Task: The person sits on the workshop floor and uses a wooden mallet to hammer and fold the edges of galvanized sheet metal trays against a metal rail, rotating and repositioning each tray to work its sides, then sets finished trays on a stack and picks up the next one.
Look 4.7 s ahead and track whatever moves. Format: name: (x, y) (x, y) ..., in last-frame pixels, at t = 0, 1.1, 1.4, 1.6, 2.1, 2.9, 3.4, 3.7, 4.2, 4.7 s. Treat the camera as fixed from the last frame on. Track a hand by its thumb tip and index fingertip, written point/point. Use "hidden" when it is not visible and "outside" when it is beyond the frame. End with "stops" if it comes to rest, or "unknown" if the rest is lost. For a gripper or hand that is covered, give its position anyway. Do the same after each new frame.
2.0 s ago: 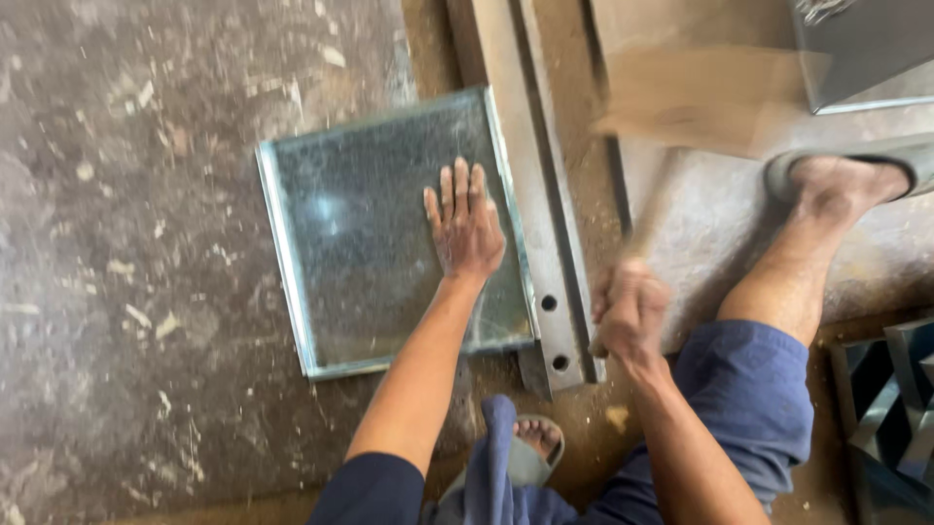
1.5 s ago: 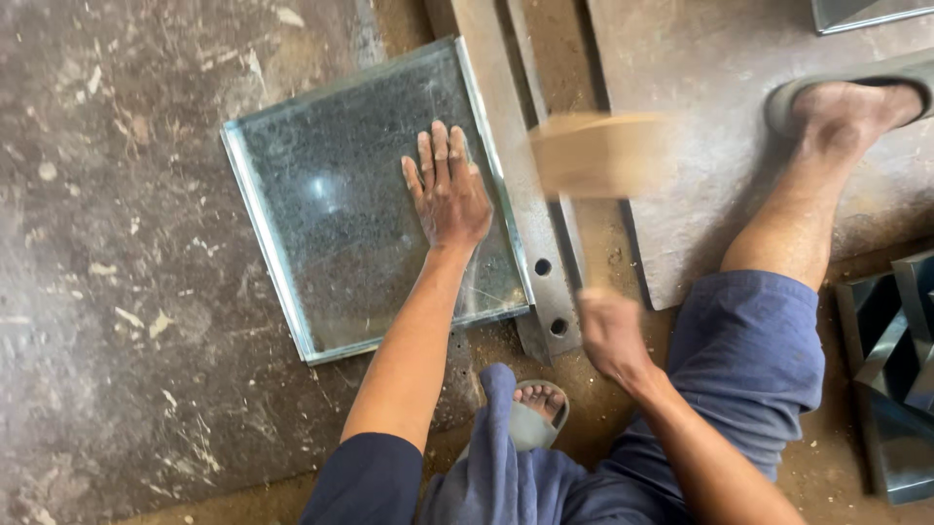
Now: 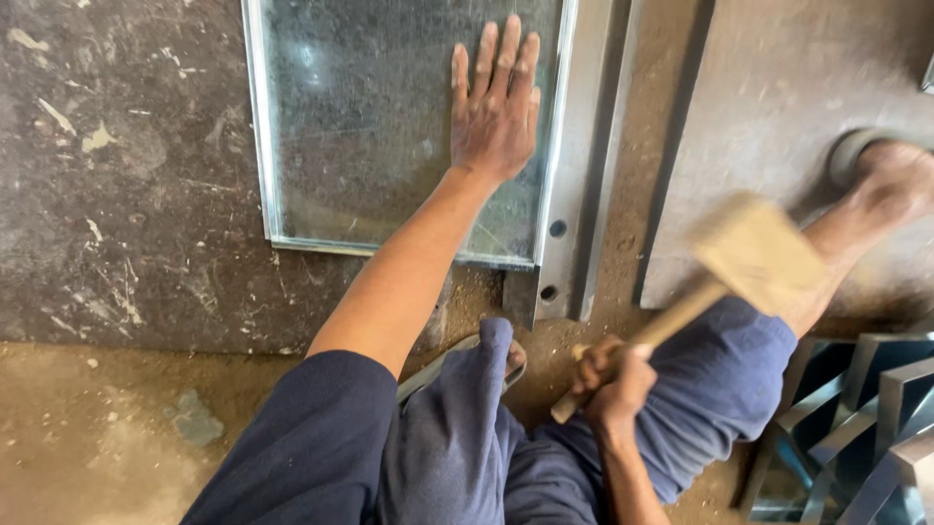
square galvanized metal tray: (409, 117) (410, 94) (408, 91) (408, 91) (405, 96) (405, 102) (408, 102) (449, 104) (469, 106) (460, 106)
wooden mallet: (730, 280) (666, 152) (656, 124) (830, 141) (710, 45) (713, 106) (701, 163) stops
left hand: (532, 91)/(530, 33) (534, 93)/(534, 31) (534, 93)/(534, 29) (536, 94)/(534, 31) (536, 93)/(532, 28) (534, 84)/(532, 24) (561, 128)/(543, 50) (513, 187)/(557, 116) (419, 267)/(436, 228) (409, 207)/(442, 214)
right hand: (638, 345)/(609, 365) (626, 251)/(607, 281) (611, 231)/(596, 264) (681, 214)/(656, 227) (642, 167)/(624, 194) (662, 186)/(635, 215) (588, 338)/(598, 351) (600, 323)/(603, 343) (605, 315)/(597, 325) (582, 163)/(596, 187)

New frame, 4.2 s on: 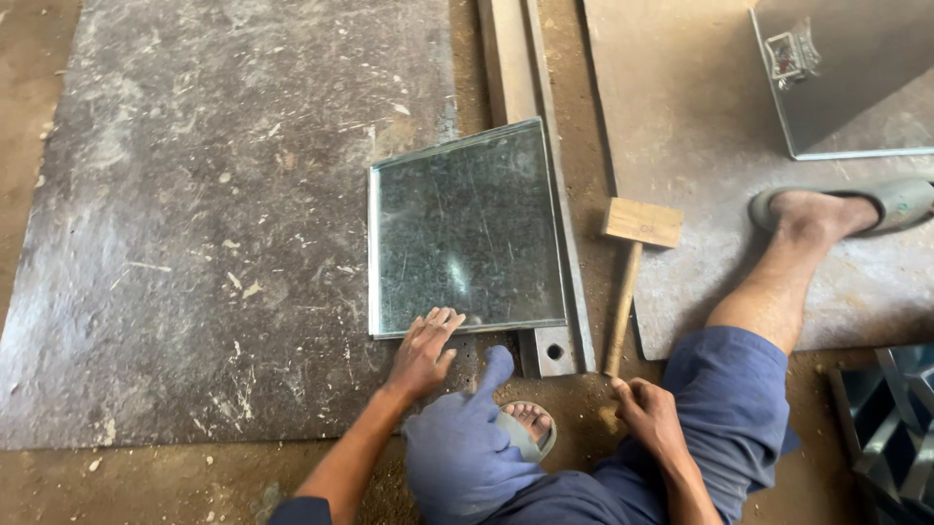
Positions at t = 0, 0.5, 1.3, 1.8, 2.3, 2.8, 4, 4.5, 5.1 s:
square galvanized metal tray: (467, 236) (463, 239) (430, 212) (436, 219) (393, 229) (403, 247) (409, 226) (411, 221) (398, 227)
wooden mallet: (638, 242) (638, 242) (638, 242) (638, 242) (638, 242) (644, 249) (554, 305) (584, 243) (581, 314)
left hand: (450, 353)/(457, 318) (437, 307)/(464, 313) (462, 333)/(463, 331) (531, 326)/(529, 310) (523, 328)/(524, 329) (525, 334)/(528, 336) (525, 321)/(523, 321) stops
right hand: (617, 381)/(618, 397) (551, 258)/(572, 275) (533, 277)/(544, 299) (528, 273)/(536, 293) (522, 270)/(536, 294) (615, 317)/(629, 322) (574, 386)/(573, 407) (584, 344)/(580, 369) (589, 400)/(583, 428)

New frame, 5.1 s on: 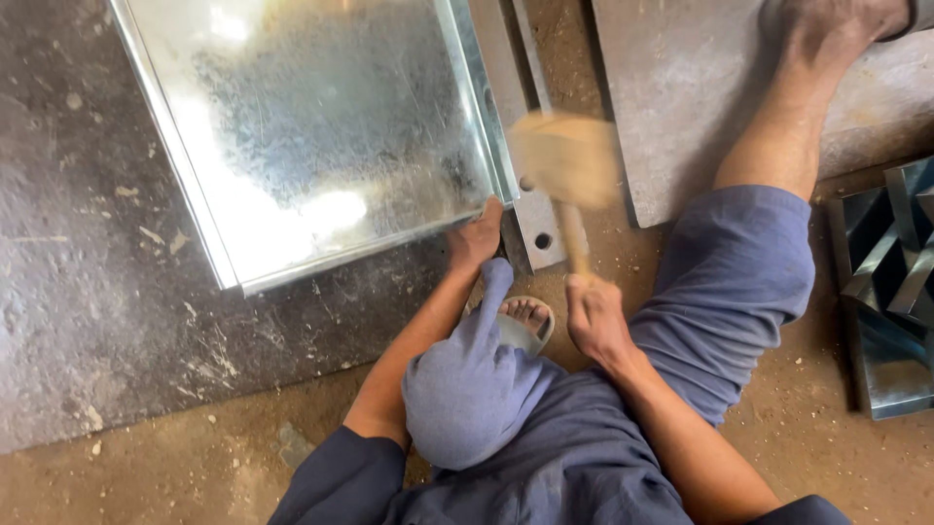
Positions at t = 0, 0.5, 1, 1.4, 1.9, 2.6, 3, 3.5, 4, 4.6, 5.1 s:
square galvanized metal tray: (321, 117) (322, 126) (340, 122) (341, 110) (342, 111) (339, 115) (342, 121) (341, 122) (330, 127) (332, 142) (334, 143)
wooden mallet: (566, 187) (650, 187) (543, 82) (541, 91) (537, 90) outside outside (558, 69) outside outside outside
left hand: (495, 201)/(497, 205) (493, 201)/(495, 197) (506, 240)/(519, 234) outside outside outside outside outside (173, 45)/outside (180, 71)/(136, 18) (177, 78)/(142, 32)
right hand: (585, 280)/(580, 307) (592, 272)/(588, 307) (511, 203)/(525, 208) (508, 197)/(516, 210) (508, 197)/(520, 216) (558, 68)/(550, 115) (563, 108)/(563, 147) (589, 204)/(593, 245) (585, 121)/(567, 164) (554, 100)/(554, 144) (550, 77)/(549, 110)

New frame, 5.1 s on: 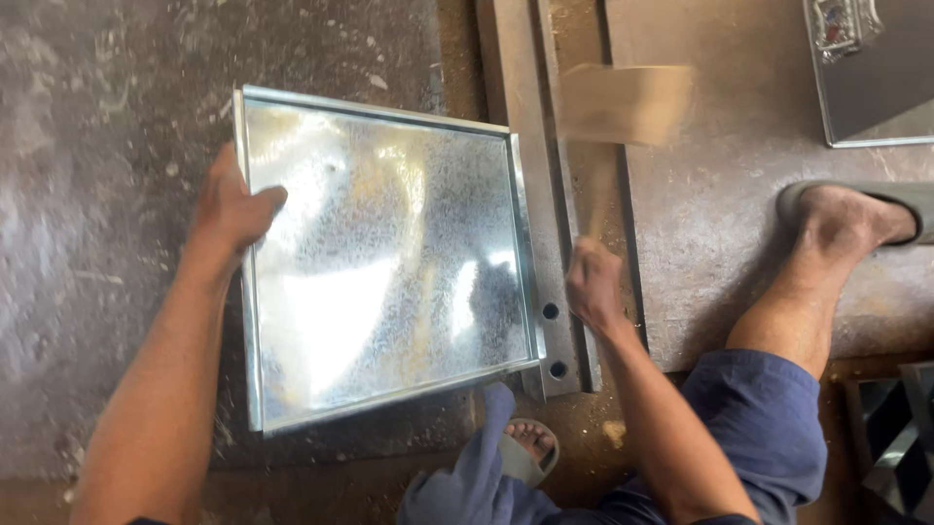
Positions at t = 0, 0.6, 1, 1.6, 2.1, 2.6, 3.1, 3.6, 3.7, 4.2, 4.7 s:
wooden mallet: (616, 134) (576, 239) (575, 243) (561, 224) (611, 260) (561, 324) (587, 355) (578, 355) (577, 339) (620, 289) (598, 217)
left hand: (278, 190)/(262, 152) (273, 224)/(256, 203) (298, 306)/(288, 265) (295, 303)/(285, 274) (296, 301)/(282, 277) (299, 300)/(286, 265) (299, 298)/(283, 272) (296, 296)/(281, 269) (302, 294)/(289, 258) (302, 293)/(283, 263) (301, 294)/(282, 263)
right hand: (588, 234)/(582, 257) (524, 332)/(559, 355) (557, 321)/(569, 357) (582, 320)/(579, 345) (597, 386)/(588, 403) (586, 430)/(589, 457) (592, 451)/(590, 468) (590, 451)/(589, 473) (590, 445)/(590, 470) (593, 387)/(586, 409) (586, 329)/(579, 357)

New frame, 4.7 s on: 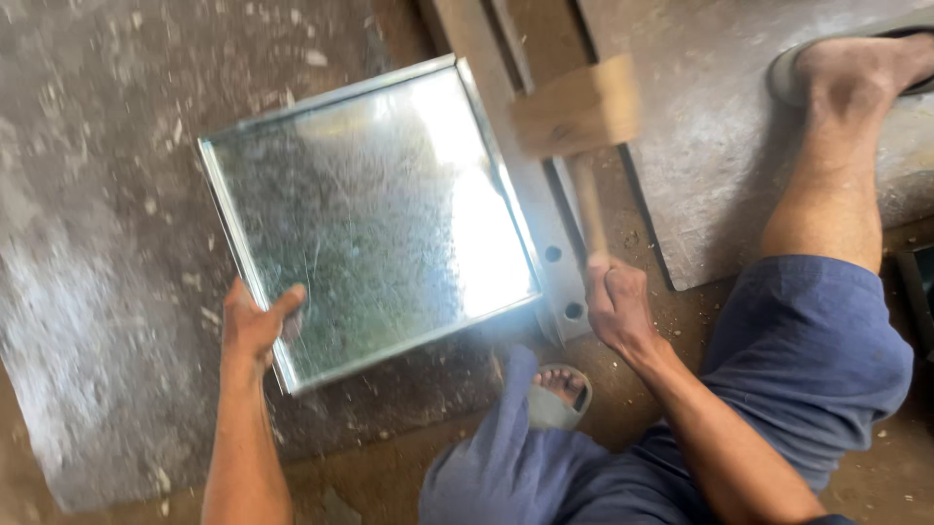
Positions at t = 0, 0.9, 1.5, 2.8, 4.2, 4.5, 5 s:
square galvanized metal tray: (374, 222) (378, 225) (386, 222) (403, 221) stops
wooden mallet: (578, 136) (545, 51) (549, 65) (570, 179) (884, 189) (833, 268) (801, 233)
left hand: (300, 293)/(275, 268) (300, 292)/(279, 273) (309, 281)/(267, 266) (409, 383)/(456, 374) (427, 523)/outside (455, 501)/(476, 479) (535, 376)/(509, 368)
right hand: (590, 260)/(590, 289) (557, 172)/(562, 208) (559, 178)/(562, 209) (559, 272)/(584, 295) outside (888, 479)/(882, 460) (797, 341)/(832, 338)

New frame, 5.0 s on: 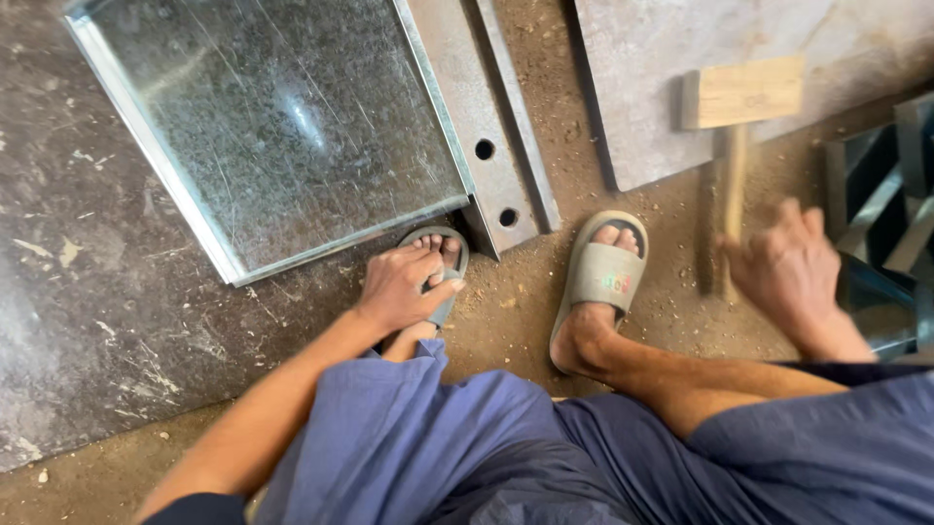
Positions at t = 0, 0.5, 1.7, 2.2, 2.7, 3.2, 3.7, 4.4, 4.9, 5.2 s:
wooden mallet: (738, 124) (738, 124) (748, 116) outside (850, 9) (694, 32) (566, 50) (527, 159) (551, 165) (537, 178)
left hand: (460, 290)/(431, 283) (454, 270)/(442, 257) (336, 293)/(365, 301) (396, 364)/(421, 401) (333, 345)/(407, 382) (379, 343)/(433, 391) (418, 192)/(415, 181) (424, 31)/(418, 11) stops
right hand: (720, 239)/(751, 235) (542, 349)/(552, 360) (731, 209)/(725, 236) outside (890, 214)/(920, 236) (926, 252)/outside (610, 207)/(611, 226) (549, 255)/(553, 287) (573, 284)/(566, 306) (580, 287)/(574, 308)

